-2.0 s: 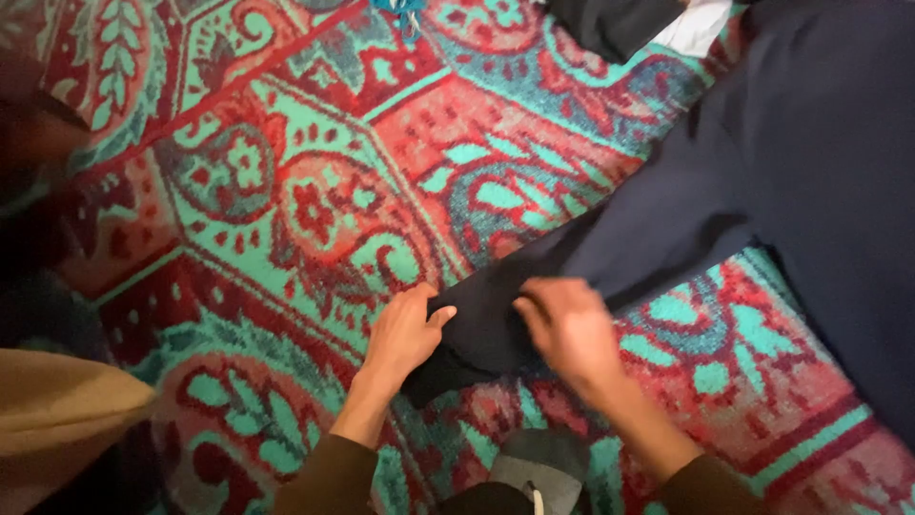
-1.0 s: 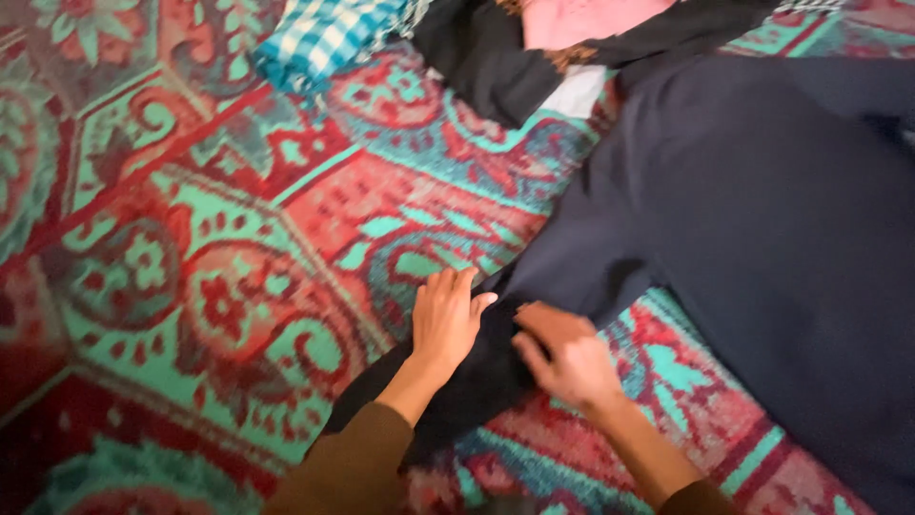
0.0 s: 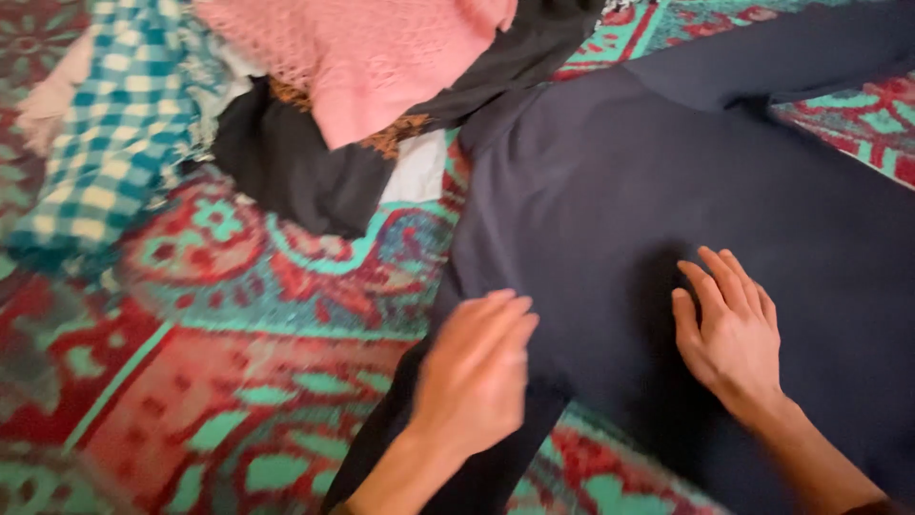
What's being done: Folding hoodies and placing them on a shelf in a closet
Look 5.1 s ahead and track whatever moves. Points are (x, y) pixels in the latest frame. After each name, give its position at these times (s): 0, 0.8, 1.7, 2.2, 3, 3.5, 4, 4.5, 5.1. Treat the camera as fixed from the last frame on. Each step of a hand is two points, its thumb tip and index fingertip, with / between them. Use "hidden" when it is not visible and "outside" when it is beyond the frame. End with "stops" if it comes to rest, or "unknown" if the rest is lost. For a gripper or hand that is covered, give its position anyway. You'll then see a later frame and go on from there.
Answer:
dark navy hoodie with white stripes: (672, 243) (672, 243) (672, 243) (672, 243) (697, 281) (714, 268) (708, 244) (707, 238) (700, 239)
left hand: (515, 349)/(533, 319) (652, 174)/(651, 133) (651, 173)/(653, 131) (607, 293)/(606, 275) (554, 372)/(562, 366) (549, 333)/(578, 328) (702, 159)/(690, 174) (783, 293)/(802, 249) (583, 253)/(555, 205)
right hand: (684, 296)/(684, 268) (788, 286)/(823, 244) (882, 252)/outside (848, 467)/(896, 437) outside outside outside (880, 345)/(894, 301) (848, 353)/(859, 329)

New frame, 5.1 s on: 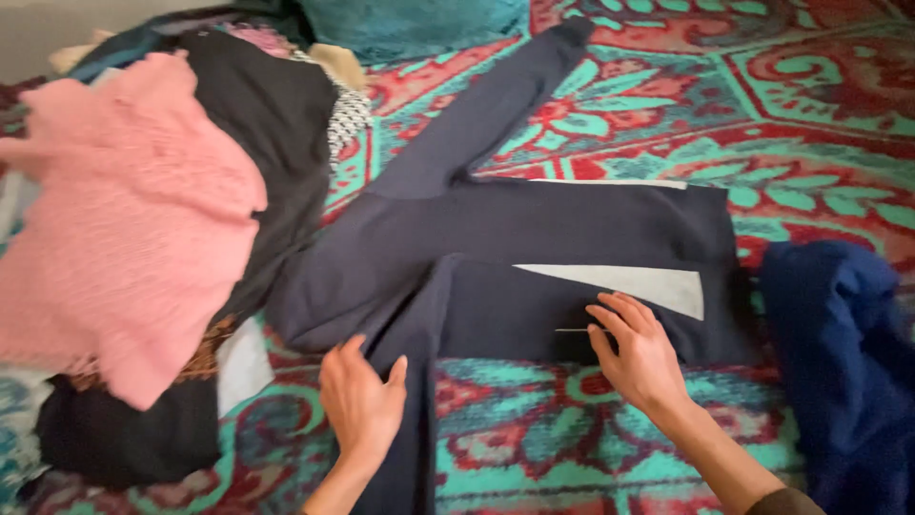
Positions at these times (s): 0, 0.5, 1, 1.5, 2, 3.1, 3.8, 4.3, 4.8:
left hand: (399, 360)/(357, 340) (450, 296)/(478, 305) (391, 309)/(403, 330) (363, 313)/(368, 313) (338, 318)/(346, 315) (345, 314)/(352, 312) (320, 323)/(337, 320) (486, 270)/(502, 266) (469, 292)/(454, 247)
right hand: (593, 329)/(591, 307) (507, 407)/(496, 393) (560, 266)/(558, 267) (681, 350)/(712, 347) (746, 326)/(759, 319) (760, 302)/(785, 313) (472, 330)/(479, 278) (503, 315)/(498, 298) (532, 317)/(543, 262)

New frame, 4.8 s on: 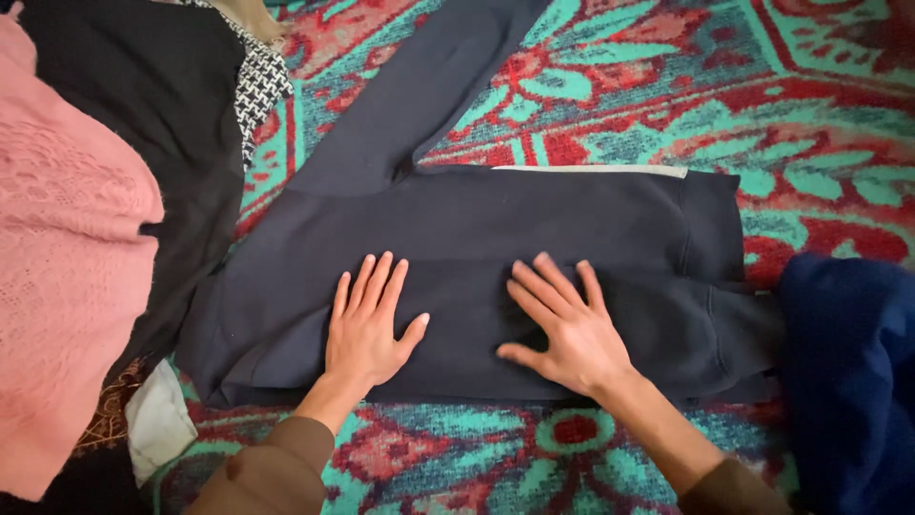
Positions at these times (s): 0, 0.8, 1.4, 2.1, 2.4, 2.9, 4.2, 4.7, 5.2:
dark navy hoodie with white stripes: (472, 286) (472, 286) (475, 278) (466, 280) (461, 286) (466, 286) (466, 286) (486, 267) (469, 338)
left hand: (424, 318)/(403, 264) (495, 340)/(491, 289) (319, 309)/(304, 303) (278, 348)/(270, 357) (255, 380)/(253, 363) (239, 392)/(243, 362) (437, 284)/(452, 264) (467, 184)/(464, 162) (395, 342)/(395, 348)
right hand: (497, 353)/(509, 286) (566, 346)/(578, 292) (438, 340)/(428, 311) (374, 364)/(366, 289) (376, 369)/(367, 293) (376, 370)/(368, 288) (634, 250)/(636, 227) (581, 203)/(592, 182) (635, 365)/(608, 339)

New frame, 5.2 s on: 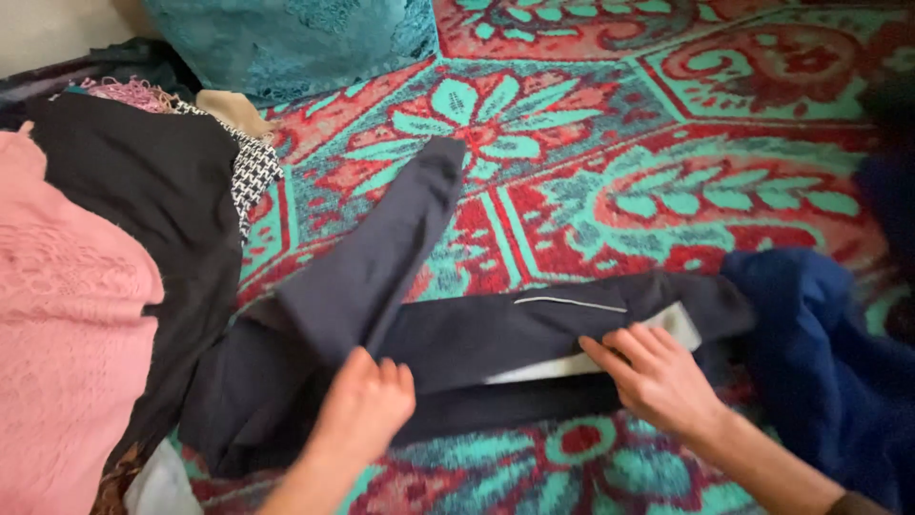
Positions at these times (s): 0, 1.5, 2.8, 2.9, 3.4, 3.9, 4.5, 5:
left hand: (396, 382)/(396, 389) (263, 338)/(256, 271) (296, 348)/(281, 313) (297, 344)/(279, 313) (282, 408)/(295, 390) (280, 345)/(284, 337) (370, 359)/(369, 327) (355, 363)/(338, 327)
right hand: (614, 365)/(587, 346) (361, 352)/(400, 366) (441, 317)/(425, 322) (445, 307)/(426, 320) (611, 320)/(598, 300) (673, 306)/(695, 285) (631, 340)/(625, 337) (393, 431)/(420, 437)

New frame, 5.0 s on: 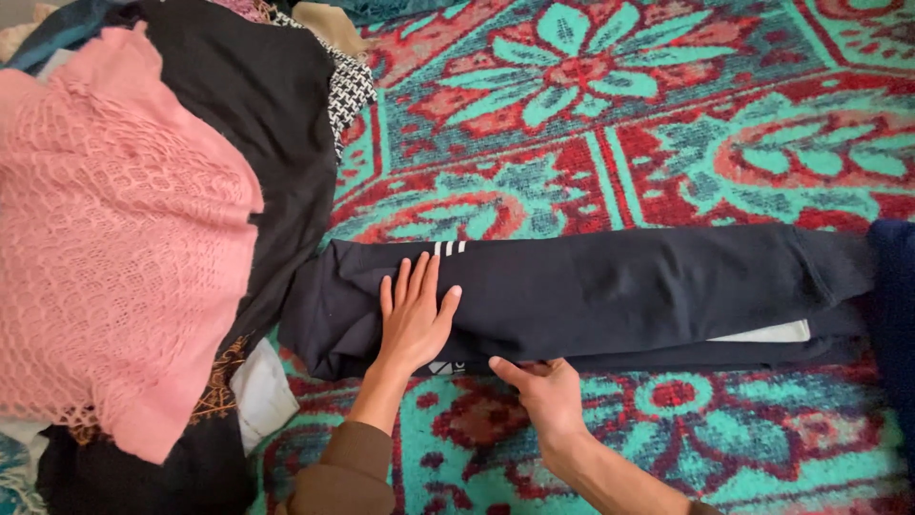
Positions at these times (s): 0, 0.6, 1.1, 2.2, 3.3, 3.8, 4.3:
dark navy hoodie with white stripes: (572, 303) (570, 300) (573, 301) (552, 309) (553, 314) (554, 305) (554, 305)
left hand: (455, 291)/(436, 255) (459, 289)/(429, 254) (476, 283)/(475, 249) (587, 312)/(566, 251) (580, 309)/(565, 253) (454, 285)/(452, 251) (618, 321)/(614, 271)
right hand: (493, 359)/(519, 368) (489, 359)/(492, 389) (514, 359)/(530, 363) (843, 288)/(867, 311) (811, 286)/(824, 243) (604, 297)/(603, 250) (696, 279)/(683, 237)

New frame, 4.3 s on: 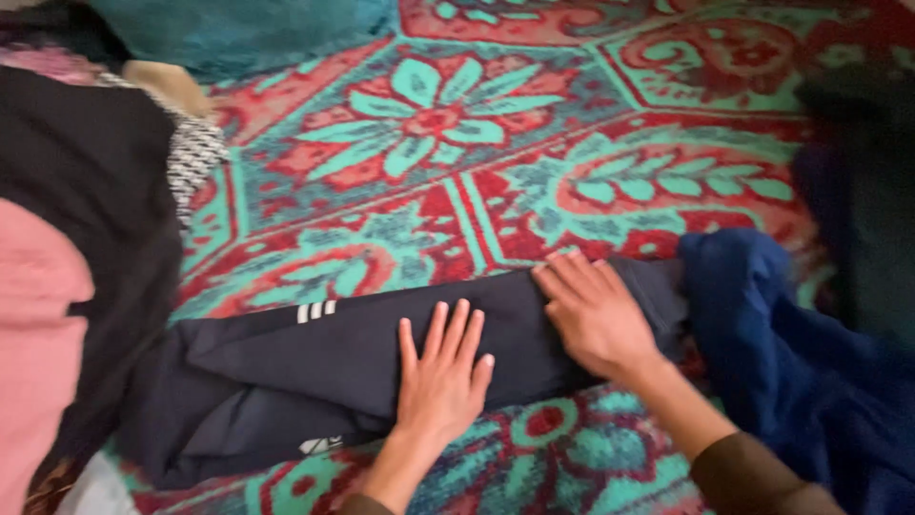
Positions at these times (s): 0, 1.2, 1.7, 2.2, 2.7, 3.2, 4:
dark navy hoodie with white stripes: (415, 365) (437, 357) (429, 358) (349, 374) (329, 371) (341, 371) (413, 379)
left hand: (491, 360)/(480, 311) (492, 363)/(484, 312) (493, 368)/(522, 323) (470, 296)/(452, 299) (390, 304)/(358, 272) (440, 329)/(408, 294) (347, 320)/(399, 317)
right hand: (552, 308)/(536, 271) (643, 298)/(667, 307) (650, 301)/(654, 293) (435, 430)/(459, 320) (447, 353)/(437, 309) (480, 331)/(534, 297) (489, 331)/(559, 276)

